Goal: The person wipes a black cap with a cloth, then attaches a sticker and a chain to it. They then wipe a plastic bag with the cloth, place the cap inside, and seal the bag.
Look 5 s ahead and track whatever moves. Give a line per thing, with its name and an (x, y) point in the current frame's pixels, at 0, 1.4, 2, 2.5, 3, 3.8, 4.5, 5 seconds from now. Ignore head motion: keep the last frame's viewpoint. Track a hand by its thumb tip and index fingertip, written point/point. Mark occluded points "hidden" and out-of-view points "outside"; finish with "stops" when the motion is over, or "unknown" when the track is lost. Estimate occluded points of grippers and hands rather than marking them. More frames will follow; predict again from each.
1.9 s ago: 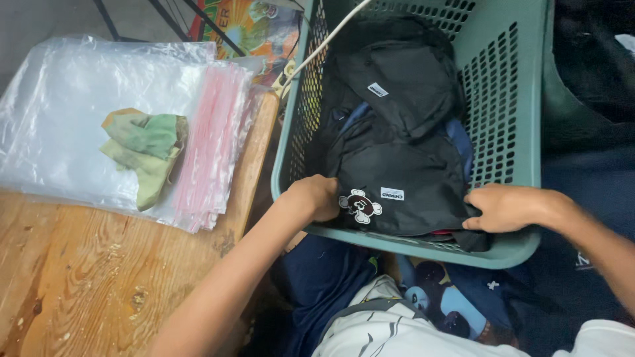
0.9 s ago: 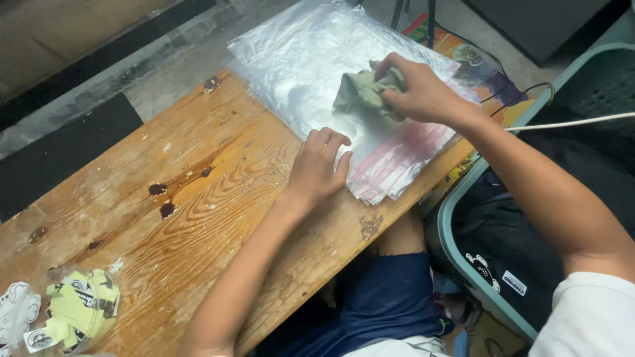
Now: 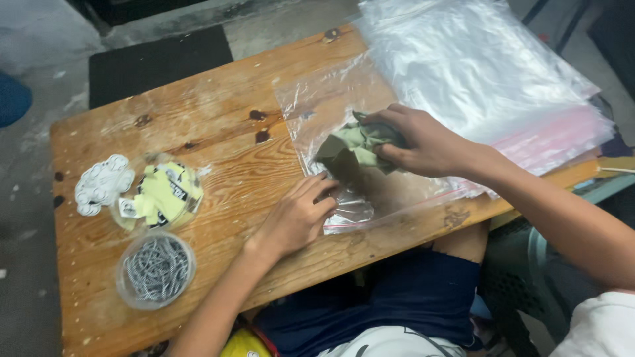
green cloth: (357, 149) (263, 138) (288, 176) (324, 62) (304, 174) (332, 197) (400, 200) (335, 187)
clear plastic zip bag: (362, 144) (330, 160) stops
left hand: (335, 212)/(329, 208) (314, 239)/(272, 158) (310, 246)/(274, 158) (313, 249)/(291, 173) (315, 250)/(288, 175) (316, 250)/(288, 173) (314, 248)/(287, 173) (314, 239)/(290, 173)
right hand: (379, 150)/(363, 123) (271, 147)/(266, 136) (301, 205)/(278, 183) (332, 85)/(321, 63) (319, 208)/(295, 177) (348, 225)/(326, 193) (415, 229)/(399, 203) (347, 217)/(334, 191)

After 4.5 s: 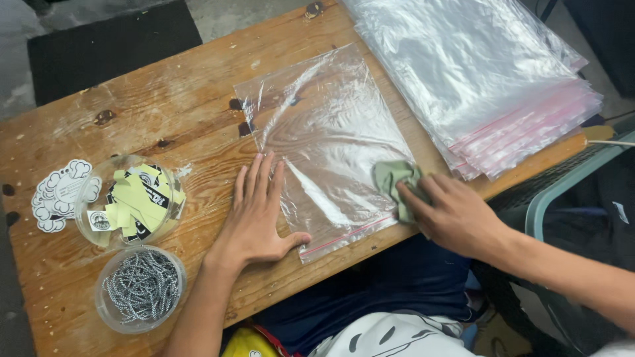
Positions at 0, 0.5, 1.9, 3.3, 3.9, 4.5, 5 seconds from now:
green cloth: (399, 184) (331, 177) (230, 77) (303, 121) (351, 199) (323, 156) (363, 84)
left hand: (316, 244)/(280, 165) (317, 235)/(283, 165) (312, 240)/(259, 152) (299, 216)/(275, 159) (314, 250)/(286, 168) (315, 252)/(294, 173) (303, 210)/(308, 200)
right hand: (417, 214)/(399, 188) (347, 207)/(332, 182) (235, 86)/(229, 75) (316, 141)/(299, 120) (367, 224)/(344, 202) (341, 182)/(319, 157) (383, 89)/(370, 66)

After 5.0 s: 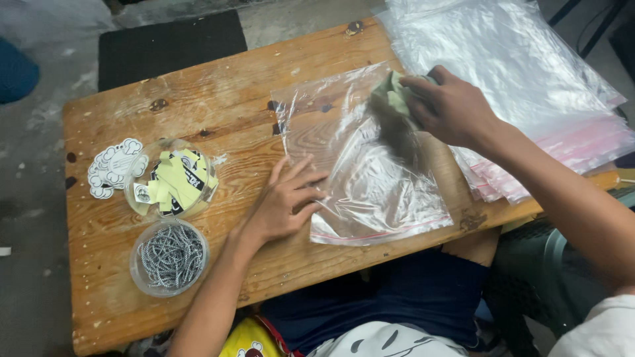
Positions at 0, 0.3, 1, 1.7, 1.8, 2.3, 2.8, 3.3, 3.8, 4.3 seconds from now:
green cloth: (393, 97) (444, 84) (425, 111) (298, 192) (302, 231) (293, 181) (255, 110) (312, 67) (329, 139) (357, 76)
clear plastic zip bag: (359, 159) (392, 171) (352, 167) (344, 158) stops
left hand: (322, 207)/(328, 199) (295, 169)/(307, 180) (303, 167)/(285, 131) (292, 173)/(288, 138) (293, 175)/(289, 141) (323, 232)/(281, 148) (322, 235)/(281, 147) (323, 231)/(291, 153) (325, 239)/(295, 157) (314, 211)/(291, 151)
right hand: (411, 103)/(402, 81) (465, 83)/(444, 74) (440, 100)/(424, 98) (307, 204)/(299, 195) (313, 248)/(306, 240) (304, 194)/(282, 179) (276, 141)/(266, 124) (319, 82)/(314, 67) (345, 171)/(330, 148) (364, 98)/(358, 79)

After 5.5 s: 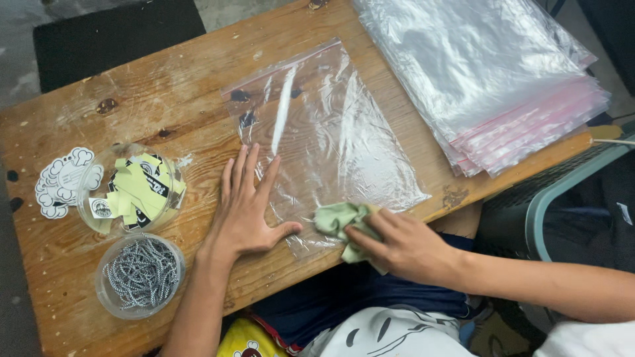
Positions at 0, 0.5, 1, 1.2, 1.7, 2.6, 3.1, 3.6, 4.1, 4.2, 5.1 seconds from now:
green cloth: (346, 226) (300, 212) (256, 159) (240, 139) (305, 183) (474, 48) (483, 46) stops
clear plastic zip bag: (322, 149) (322, 149) (322, 149) (322, 149) (322, 149) (332, 147) (285, 102) (305, 129) (295, 125) (296, 123) (309, 118)
left hand: (308, 233)/(277, 158) (279, 208)/(278, 160) (299, 234)/(245, 143) (296, 225)/(235, 143) (291, 220)/(269, 154) (298, 198)/(301, 195) (171, 112)/(205, 108) (321, 229)/(304, 218) (323, 199)/(316, 200) (331, 207)/(314, 202) (347, 224)/(317, 209)
right hand: (367, 248)/(349, 231) (314, 238)/(295, 224) (265, 208)/(255, 204) (237, 160)/(231, 152) (323, 205)/(303, 185) (478, 62)/(502, 10) (372, 140)/(373, 150) (356, 135)/(357, 131) (355, 185)/(354, 168) (357, 174)/(355, 166) (442, 202)/(428, 172)

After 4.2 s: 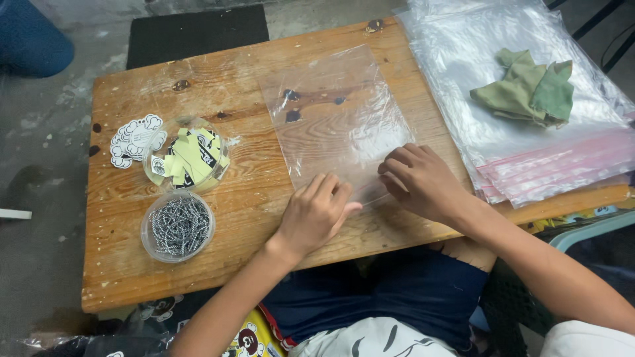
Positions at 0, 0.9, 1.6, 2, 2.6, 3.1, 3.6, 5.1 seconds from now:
black pouch with skull tag: hidden hidden (582, 348) (578, 346) outside (418, 203) (376, 179) (439, 195)
clear plastic zip bag: (337, 129) (350, 126) (321, 113) (321, 113) (321, 113) (321, 113) (321, 113) (332, 121)
left hand: (357, 204)/(342, 196) (369, 220)/(344, 202) (553, 283)/(552, 274) (521, 283)/(509, 268) outside (396, 133)/(361, 143) (315, 114)/(312, 140) (354, 200)/(346, 193)
right hand: (386, 181)/(385, 173) (463, 218)/(454, 190) outside outside outside (481, 208)/(469, 165) (409, 170)/(405, 141) (452, 189)/(452, 166)

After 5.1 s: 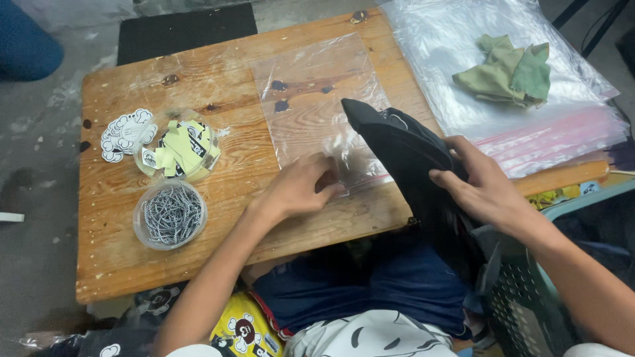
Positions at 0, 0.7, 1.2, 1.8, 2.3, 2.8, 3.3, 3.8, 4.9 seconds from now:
black pouch with skull tag: (422, 178) (411, 207) (407, 183) (357, 168) (351, 167) (343, 163) (342, 142) (343, 129) (346, 112)
clear plastic zip bag: (319, 114) (320, 101) (318, 96) (311, 92) (319, 107) (327, 109) (330, 105) (333, 103) (340, 95)
left hand: (341, 188)/(334, 181) (334, 159)/(333, 171) (347, 135)/(344, 144) (345, 158)/(329, 147) (335, 186)/(321, 167) (330, 198)/(313, 156) (315, 217)/(312, 163) (328, 193)/(309, 169) (333, 184)/(312, 160)
right hand: (434, 171)/(433, 150) (430, 217)/(421, 184) (415, 185)/(418, 151) (395, 129)/(417, 112) (397, 152)/(406, 130) (417, 198)/(388, 148) (413, 184)/(407, 161) (409, 167)/(412, 152) (410, 160)/(411, 150)

